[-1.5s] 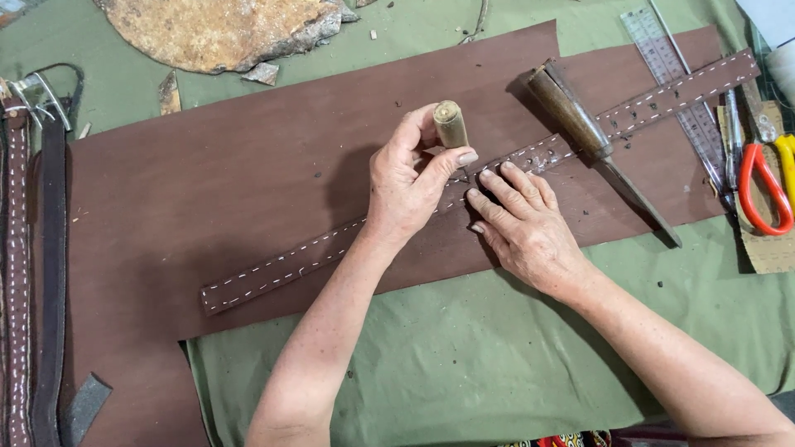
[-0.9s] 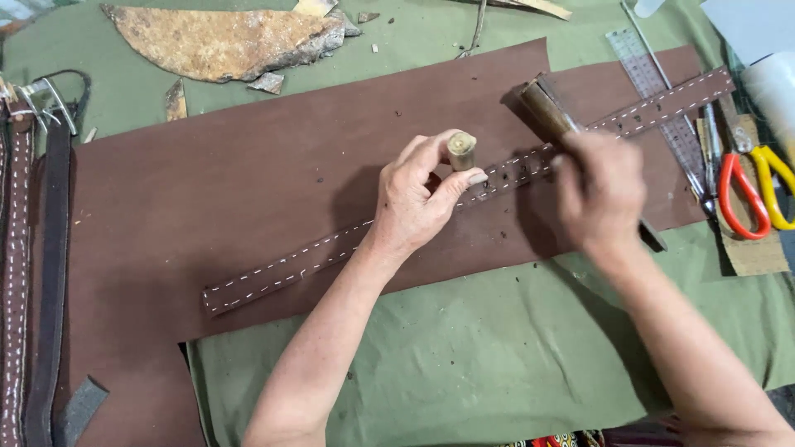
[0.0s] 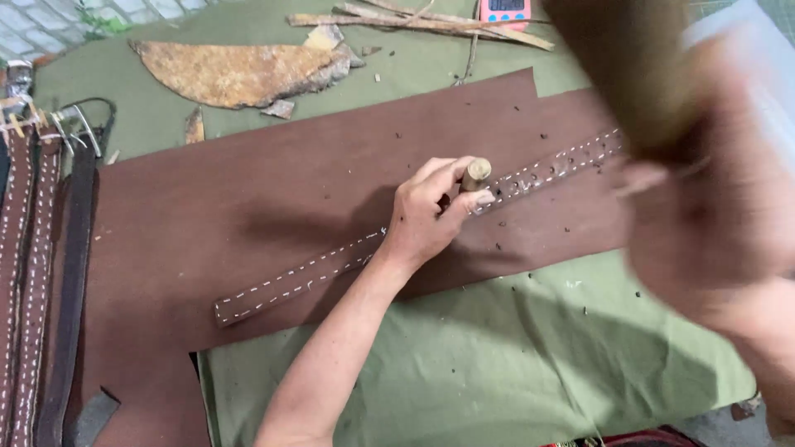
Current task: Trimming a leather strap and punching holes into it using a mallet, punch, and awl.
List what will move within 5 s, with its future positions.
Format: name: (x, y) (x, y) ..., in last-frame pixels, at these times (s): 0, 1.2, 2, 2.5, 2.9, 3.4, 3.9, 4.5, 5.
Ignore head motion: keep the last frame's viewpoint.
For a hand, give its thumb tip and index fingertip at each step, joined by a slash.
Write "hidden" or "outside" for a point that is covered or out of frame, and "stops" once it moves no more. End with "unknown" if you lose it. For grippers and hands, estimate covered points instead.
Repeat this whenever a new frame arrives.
wooden-handled awl punch: (476, 178) (458, 179) (450, 157) (450, 159) (451, 160) (460, 170) (474, 177) (478, 181) (487, 186)
wooden-handled chisel mallet: (652, 106) (590, 138) (590, 138) (590, 138) (590, 138) (590, 138) (595, 142) (549, 157) (600, 147)
left hand: (482, 193)/(480, 174) (483, 189)/(456, 171) (462, 176)/(458, 140) (461, 176)/(459, 140) (462, 178)/(460, 142) (470, 186)/(467, 151) (473, 195)/(479, 167) (475, 197)/(480, 171) (488, 206)/(485, 176)
right hand: (575, 197)/(603, 91) (473, 219)/(479, 183) (473, 221)/(479, 186) (472, 220)/(477, 185) (471, 220)/(477, 184) (471, 220)/(477, 186) (589, 155)/(604, 133) (602, 193)/(578, 142) (607, 169)/(613, 136)

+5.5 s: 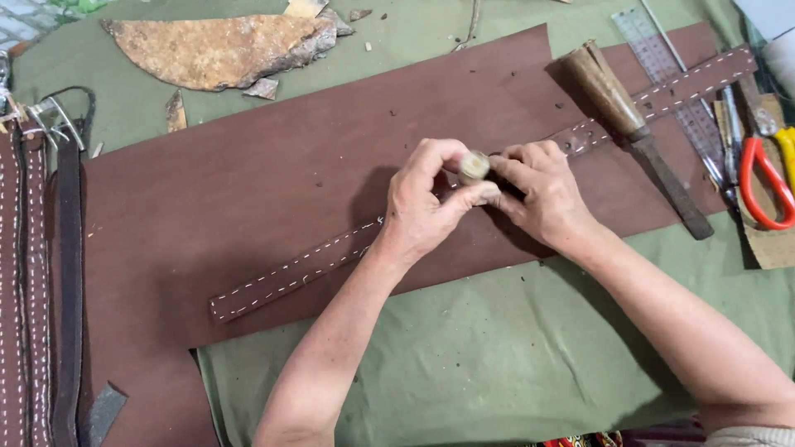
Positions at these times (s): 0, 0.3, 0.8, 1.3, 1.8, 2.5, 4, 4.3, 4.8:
wooden-handled awl punch: (473, 168) (438, 150) (400, 149) (422, 161) (423, 162) (426, 163) (489, 157) (483, 162) (487, 166)
wooden-handled chisel mallet: (632, 129) (632, 129) (632, 129) (632, 129) (632, 129) (632, 129) (626, 126) (730, 61) (530, 128)
brown leather strap with white stitching: (494, 186) (470, 188) stops
left hand: (494, 183)/(472, 158) (467, 167)/(454, 126) (446, 160)/(416, 141) (468, 170)/(433, 151) (469, 172)/(435, 154) (475, 171)/(439, 154) (488, 182)/(485, 141) (482, 186)/(483, 148) (482, 188)/(487, 152)
right hand: (483, 192)/(487, 164) (477, 198)/(479, 167) (478, 200)/(477, 172) (478, 201)/(478, 172) (477, 200)/(478, 170) (476, 200)/(477, 170) (622, 145)/(642, 106) (705, 116)/(711, 79) (651, 187)/(676, 107)

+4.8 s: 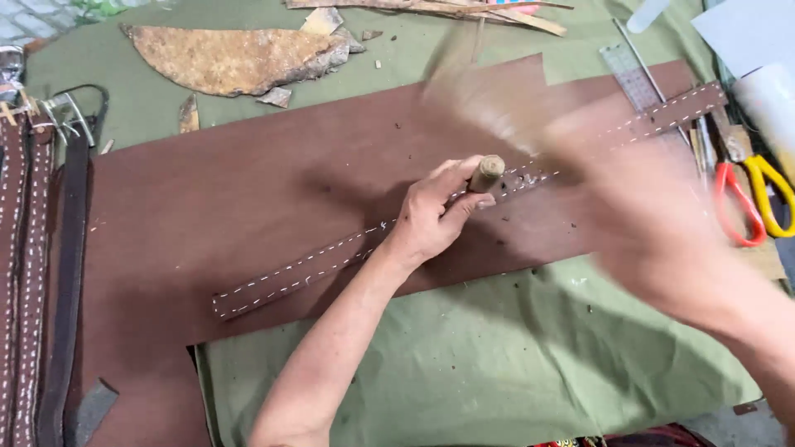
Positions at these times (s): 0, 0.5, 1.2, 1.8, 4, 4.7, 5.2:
wooden-handled awl punch: (487, 175) (475, 166) (448, 152) (437, 152) (481, 149) (474, 171) (459, 173)
wooden-handled chisel mallet: (534, 134) (595, 145) (610, 149) (610, 149) (501, 185) (642, 141) (629, 173)
left hand: (483, 195)/(488, 162) (486, 191)/(476, 166) (463, 176)/(453, 142) (453, 170)/(445, 135) (475, 194)/(478, 190) (482, 197)/(477, 163) (489, 193)/(465, 164)
right hand: (633, 194)/(654, 124) (581, 178)/(587, 145) (473, 217)/(483, 179) (480, 212)/(486, 183) (544, 224)/(518, 171) (638, 163)/(654, 126) (488, 202)/(486, 176)

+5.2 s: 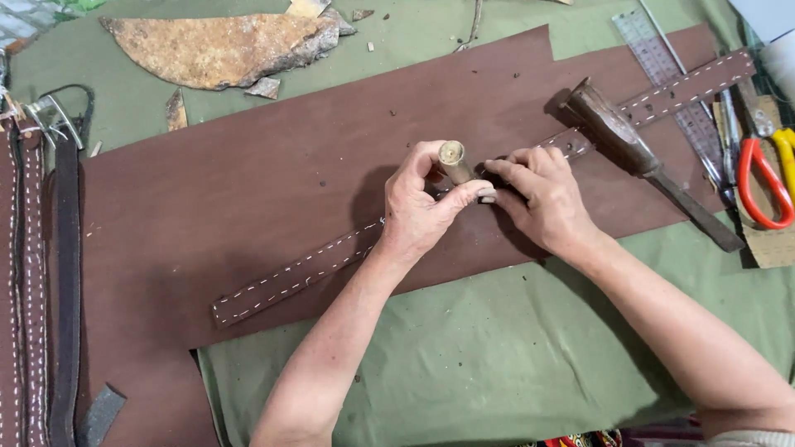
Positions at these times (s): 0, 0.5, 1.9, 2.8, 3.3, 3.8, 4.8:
wooden-handled awl punch: (457, 165) (444, 147) (437, 144) (486, 160) (482, 159) (478, 157) (437, 158)
wooden-handled chisel mallet: (643, 161) (643, 161) (643, 161) outside (530, 139) (661, 120) (661, 120)
left hand: (490, 186)/(463, 155) (464, 173)/(456, 136) (451, 160)/(441, 122) (485, 183)/(483, 142) (484, 185)/(478, 152) (494, 180)/(480, 152) (479, 173)/(450, 156)
right hand: (491, 192)/(488, 165) (487, 195)/(487, 168) (485, 194)/(486, 170) (742, 86)/(747, 39) (549, 183)/(539, 107) (568, 151)/(569, 119) (475, 204)/(478, 169)

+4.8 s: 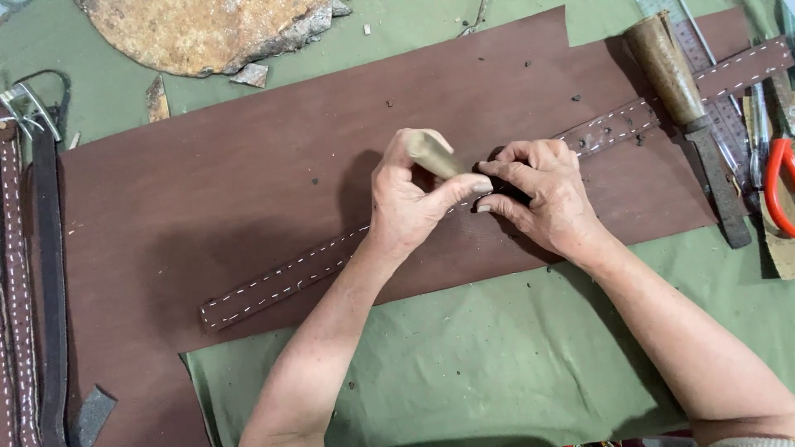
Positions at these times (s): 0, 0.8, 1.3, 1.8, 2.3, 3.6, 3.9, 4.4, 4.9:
wooden-handled awl punch: (437, 158) (418, 142) (423, 145) (429, 150) (457, 175) (470, 173) (468, 174) (461, 171) (454, 161)
wooden-handled chisel mallet: (692, 117) (692, 117) (692, 117) (692, 117) (692, 117) (650, 91) (659, 113) (686, 128) (686, 128)
left hand: (483, 176)/(452, 156) (459, 167)/(439, 132) (463, 168)/(443, 134) (469, 174)/(451, 144) (491, 194)/(482, 166) (493, 200)/(476, 180) (479, 198)/(495, 151) (488, 189)/(459, 160) (481, 183)/(464, 152)
right hand: (479, 203)/(483, 166) (481, 204)/(484, 168) (481, 203)/(484, 168) (480, 203)/(483, 168) (535, 168)/(546, 135) (630, 137)/(630, 77) (649, 139)/(659, 98) (477, 208)/(478, 171) (476, 207)/(480, 167)

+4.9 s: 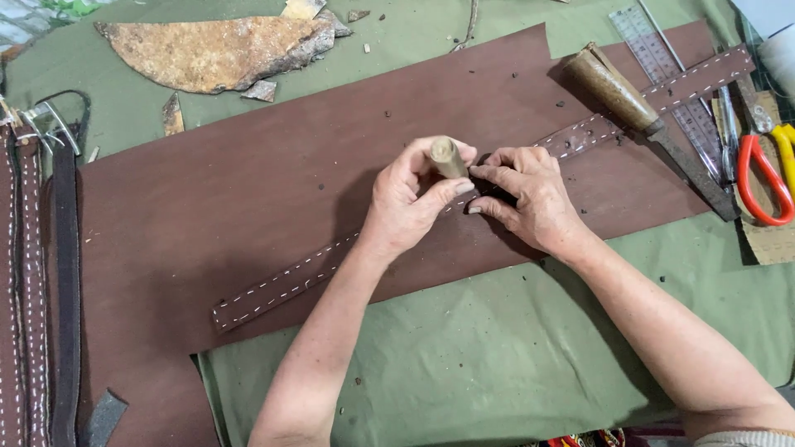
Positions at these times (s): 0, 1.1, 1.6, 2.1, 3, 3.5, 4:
wooden-handled awl punch: (448, 160) (431, 156) (437, 162) (465, 172) (477, 176) (483, 178) (519, 237)
wooden-handled chisel mallet: (650, 123) (650, 123) (650, 123) (641, 117) (516, 191) (664, 120) (693, 130)
brown leather strap with white stitching: (481, 190) (481, 190) (481, 190) (481, 190) (481, 190) (481, 190) (495, 175)
left hand: (473, 180)/(457, 152) (461, 177)/(440, 146) (468, 182)/(445, 158) (486, 191)/(470, 171) (477, 188)/(468, 183) (490, 201)/(484, 171) (483, 216)/(496, 193)
right hand: (471, 207)/(473, 170) (470, 207)/(474, 172) (472, 207)/(475, 172) (629, 140)/(650, 96) (549, 216)/(531, 145) (652, 154)/(649, 126) (532, 240)/(512, 208)

